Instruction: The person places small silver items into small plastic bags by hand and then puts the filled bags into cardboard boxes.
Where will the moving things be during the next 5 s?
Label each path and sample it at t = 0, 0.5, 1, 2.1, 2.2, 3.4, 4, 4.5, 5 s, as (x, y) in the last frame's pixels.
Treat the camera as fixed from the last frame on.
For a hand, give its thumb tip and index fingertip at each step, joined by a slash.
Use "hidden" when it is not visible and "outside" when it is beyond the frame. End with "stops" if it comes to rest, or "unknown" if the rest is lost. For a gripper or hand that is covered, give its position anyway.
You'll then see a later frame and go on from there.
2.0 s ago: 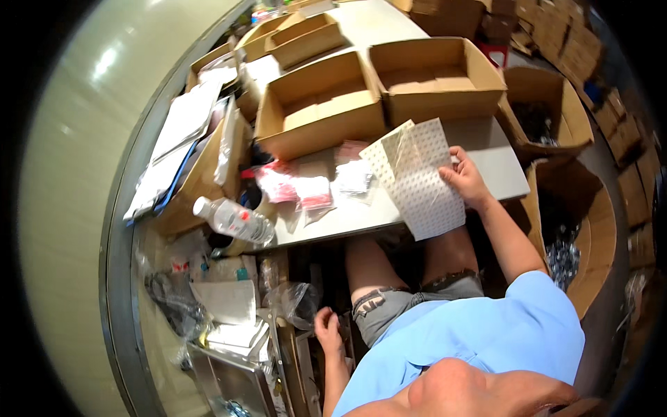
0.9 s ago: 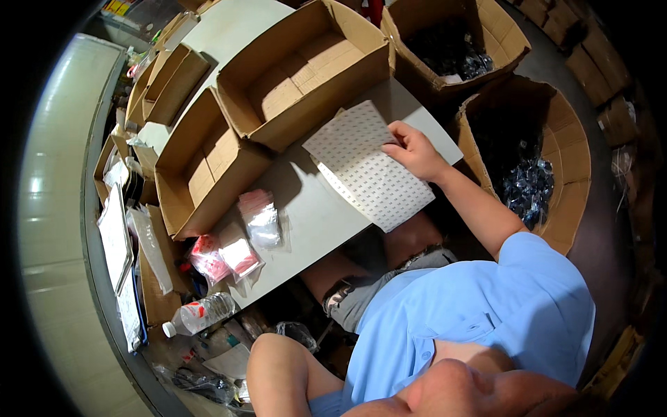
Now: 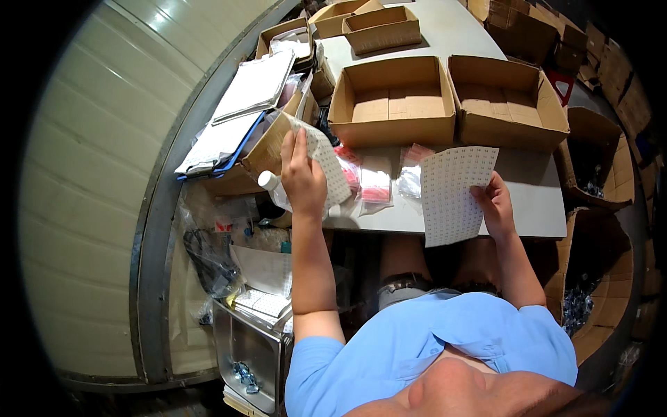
white sheet of number stickers: (454, 194) (479, 186) (463, 189) (453, 219) (452, 220) (443, 227) (438, 231) (440, 229) (459, 240)
yellowish sheet of number stickers: (325, 165) (313, 140) (333, 146) stops
left hand: (309, 158)/(304, 130) (303, 135)/(303, 121) (421, 201)/(428, 187) (440, 204)/(441, 199) (440, 205)/(440, 200) (434, 207)/(434, 205) (431, 210)/(430, 209) (434, 210)/(431, 209) (457, 220)/(440, 221)
right hand: (475, 186)/(476, 184) (498, 186)/(501, 173) (484, 209)/(484, 170) (461, 210)/(462, 194) (462, 210)/(463, 195) (458, 209)/(459, 206) (460, 209)/(458, 203) (464, 197)/(462, 193) (456, 169)/(453, 154)

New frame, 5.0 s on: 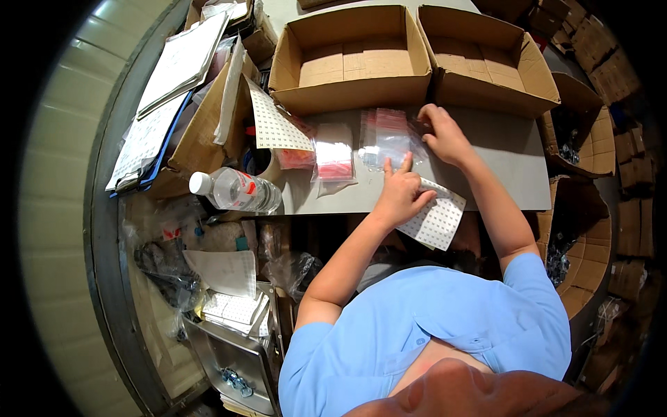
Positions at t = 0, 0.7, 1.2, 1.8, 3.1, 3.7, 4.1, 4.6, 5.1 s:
white sheet of number stickers: (435, 216) (449, 215) (448, 217) (448, 211) (423, 195) (423, 198) (422, 200) (423, 200) (429, 201)
small clear zip bag: (396, 141) (428, 142) (426, 150) (428, 150) (445, 106) (453, 70) stops
left hand: (431, 193)/(411, 196) (444, 196)/(428, 195) (445, 204)/(432, 200) (437, 201)/(440, 191) (408, 182)/(406, 174) (408, 182)/(406, 173) (408, 183)/(405, 177) (409, 181)/(407, 176) (413, 187)/(409, 182)
right hand: (426, 134)/(423, 117) (451, 139)/(459, 115) (440, 155)/(443, 133) (432, 145)/(439, 138) (457, 104)/(456, 94) (428, 172)/(421, 162) (427, 174)/(428, 165) (428, 173)/(423, 160) (422, 145)/(418, 134)

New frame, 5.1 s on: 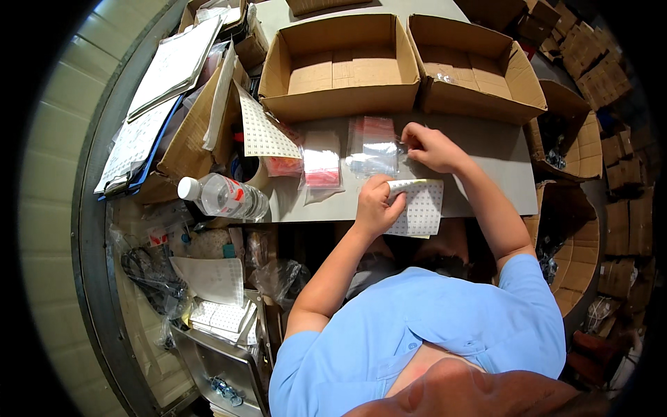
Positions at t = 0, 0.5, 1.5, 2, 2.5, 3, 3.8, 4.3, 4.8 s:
white sheet of number stickers: (417, 207) (427, 223) (443, 225) (452, 232) stops
small clear zip bag: (377, 146) (434, 141) (458, 168) (456, 172) (454, 169) (455, 169) (450, 148) (453, 145) (449, 140)
small clear zip bag: hidden (397, 147) (431, 165) (435, 167) (435, 167) (435, 167) (445, 170) stops
left hand: (401, 194)/(397, 189) (421, 201)/(410, 201) (438, 210)/(428, 206) (449, 220)/(442, 212) (450, 219)/(443, 212) (450, 220)/(444, 212) (449, 218)/(446, 211) (449, 213)/(440, 209) (448, 215)/(437, 210)
right hand: (411, 153)/(406, 141) (446, 142)/(448, 122) (464, 163)/(466, 133) (461, 165)/(463, 144) (464, 167)/(462, 142) (450, 167)/(456, 160) (466, 164)/(460, 150) (476, 163)/(473, 151) (459, 143)/(458, 133)

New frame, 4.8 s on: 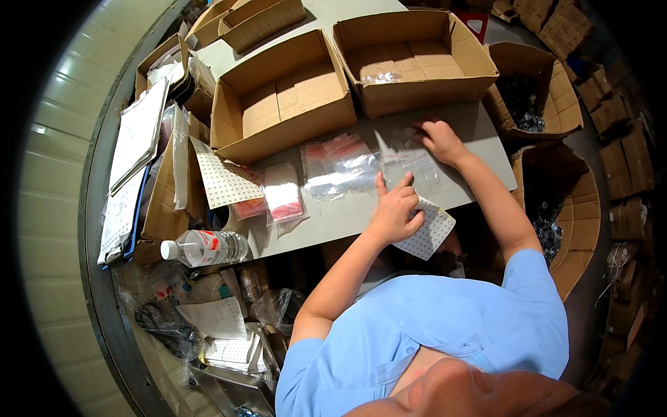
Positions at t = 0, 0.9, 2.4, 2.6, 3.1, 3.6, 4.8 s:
small clear zip bag: (407, 137) (409, 63) (415, 69) stops
small clear zip bag: (411, 170) (412, 173) (406, 170) (406, 171) (423, 151) (412, 145) hidden
small clear zip bag: hidden hidden hidden hidden (365, 166) (379, 167) (359, 168)
right hand: (418, 137)/(415, 127) (423, 44)/(430, 41) (421, 160)/(413, 143) (404, 168)/(398, 152) (386, 172)/(387, 166) (420, 158)/(421, 133) (370, 163)/(368, 150)

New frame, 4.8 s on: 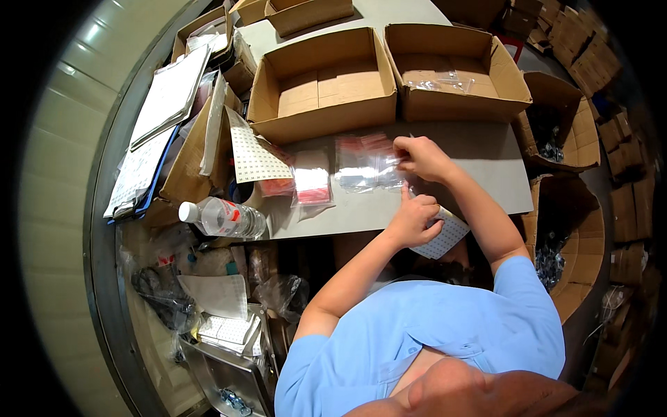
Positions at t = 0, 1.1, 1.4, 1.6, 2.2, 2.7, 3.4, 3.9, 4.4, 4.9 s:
white sheet of number stickers: (442, 232) (446, 227) (445, 229) (448, 228) (455, 229) (451, 232) (451, 225) (453, 225) (453, 225) (457, 218)
small clear zip bag: (390, 167) (400, 167) (413, 171) (406, 167) (429, 173) (437, 175) (438, 171) (433, 173) (444, 175) (464, 81)
left hand: (438, 224)/(428, 222) (439, 219)/(432, 216) (438, 223)/(434, 219) (440, 223)/(432, 219) (446, 224)/(443, 217) (443, 223)/(445, 217) (441, 210)/(441, 206) (444, 214)/(433, 213) (444, 214)/(436, 212) (444, 214)/(439, 206)
right hand: (400, 164)/(400, 151) (409, 170)/(396, 150) (411, 160)/(410, 147) (417, 160)/(411, 150) (437, 161)/(425, 143) (457, 146)/(449, 133) (443, 203)/(445, 195) (446, 180)/(454, 174) (456, 190)/(465, 185) (474, 73)/(481, 69)

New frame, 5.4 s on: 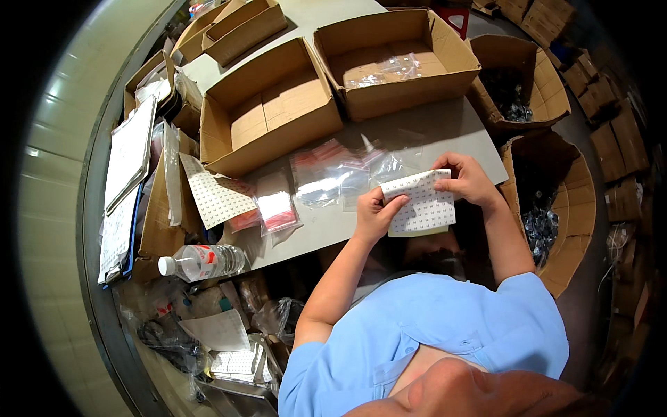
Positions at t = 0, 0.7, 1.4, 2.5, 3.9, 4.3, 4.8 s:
white sheet of number stickers: (420, 202) (398, 214) (400, 215) (406, 220) (415, 226) (417, 227) (413, 214)
small clear zip bag: (386, 167) (386, 167) (386, 167) (392, 163) (391, 165) (405, 137) (411, 136)
left hand: (405, 198)/(404, 190) (381, 206)/(377, 201) (385, 207)/(382, 200) (393, 213)/(390, 204) (411, 215)/(403, 204) (410, 214)/(410, 183) (402, 208)/(401, 196)
right hand: (435, 188)/(432, 174) (417, 191)/(416, 184) (420, 163)/(417, 159) (409, 153)/(406, 131) (413, 163)/(413, 153) (423, 134)/(424, 134) (433, 159)/(429, 149)

